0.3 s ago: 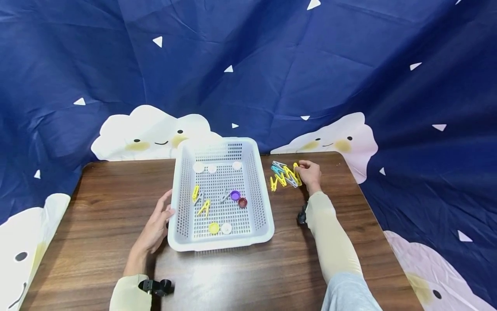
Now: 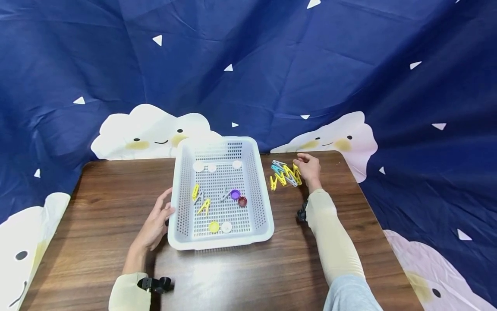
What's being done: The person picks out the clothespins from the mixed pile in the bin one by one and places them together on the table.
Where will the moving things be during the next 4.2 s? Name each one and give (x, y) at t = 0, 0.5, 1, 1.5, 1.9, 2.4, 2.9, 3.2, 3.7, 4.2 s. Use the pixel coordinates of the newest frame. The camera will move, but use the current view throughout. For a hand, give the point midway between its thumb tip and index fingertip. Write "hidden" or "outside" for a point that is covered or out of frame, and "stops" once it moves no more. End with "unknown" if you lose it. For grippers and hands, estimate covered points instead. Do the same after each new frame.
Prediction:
right hand: (302, 157) (295, 149) (289, 145) (282, 141) (275, 137) (265, 136) (258, 138) (251, 142) (239, 152) (231, 159)

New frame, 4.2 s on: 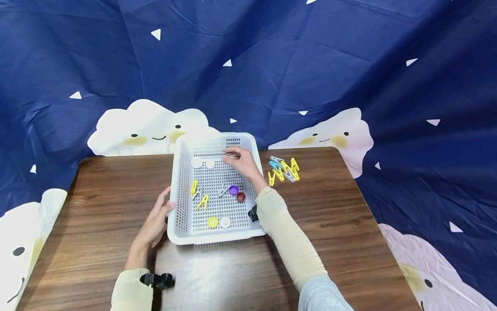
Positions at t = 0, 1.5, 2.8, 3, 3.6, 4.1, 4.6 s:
yellow clothespin: (194, 187) (194, 187) (196, 187) (196, 186) (198, 176) (202, 168) (205, 161)
right hand: (229, 155) (200, 183) (202, 185) (203, 183) (207, 172) (211, 164) (215, 157)

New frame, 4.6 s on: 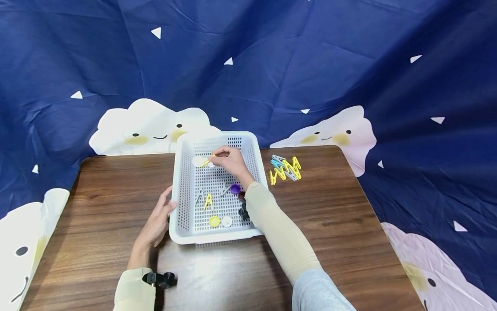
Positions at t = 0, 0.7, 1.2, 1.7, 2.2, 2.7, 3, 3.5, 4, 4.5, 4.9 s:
yellow clothespin: (207, 161) (218, 156) (224, 155) (236, 148) (242, 146) (248, 142) (255, 141) (274, 142) (286, 148) (295, 153) (299, 156)
right hand: (217, 157) (229, 153) (236, 151) (247, 146) (253, 144) (260, 140) (266, 140) (285, 142) (298, 149) (305, 155) (310, 158)

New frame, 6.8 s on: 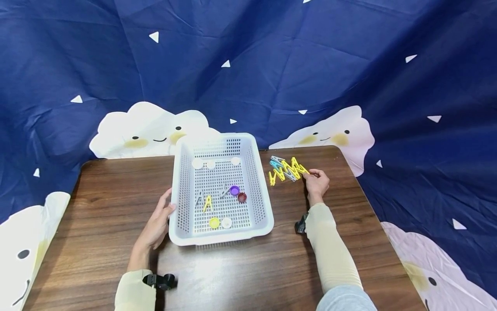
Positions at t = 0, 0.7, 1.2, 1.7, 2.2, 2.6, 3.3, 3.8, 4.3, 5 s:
right hand: (312, 172) (313, 168) (307, 158) (299, 148) (290, 141) (284, 138) (274, 133) (263, 134) (255, 140) (234, 156)

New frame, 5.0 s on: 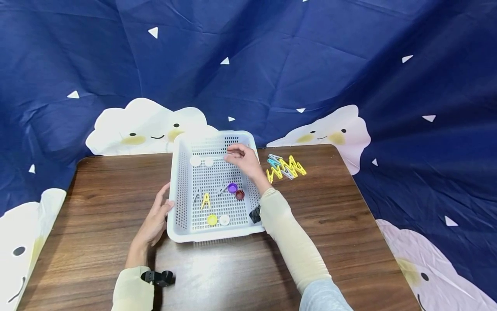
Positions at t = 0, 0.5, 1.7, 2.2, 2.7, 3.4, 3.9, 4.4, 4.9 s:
gray clothespin: (197, 196) (197, 196) (197, 196) (197, 196) (197, 193) (199, 192) (201, 182) (207, 173) (212, 166)
right hand: (233, 153) (225, 161) (205, 180) (204, 189) (203, 192) (205, 193) (205, 184) (212, 172) (218, 164)

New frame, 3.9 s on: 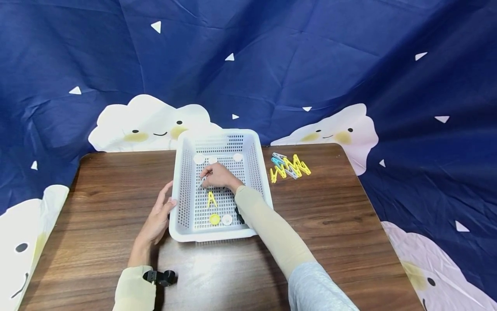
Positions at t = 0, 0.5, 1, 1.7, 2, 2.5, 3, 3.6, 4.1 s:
gray clothespin: (204, 181) (210, 172) (215, 165) (234, 153) (243, 148) (255, 145) (267, 150) (272, 158) (280, 167)
right hand: (208, 182) (215, 171) (222, 163) (243, 148) (253, 144) (265, 142) (277, 146) (284, 154) (289, 164)

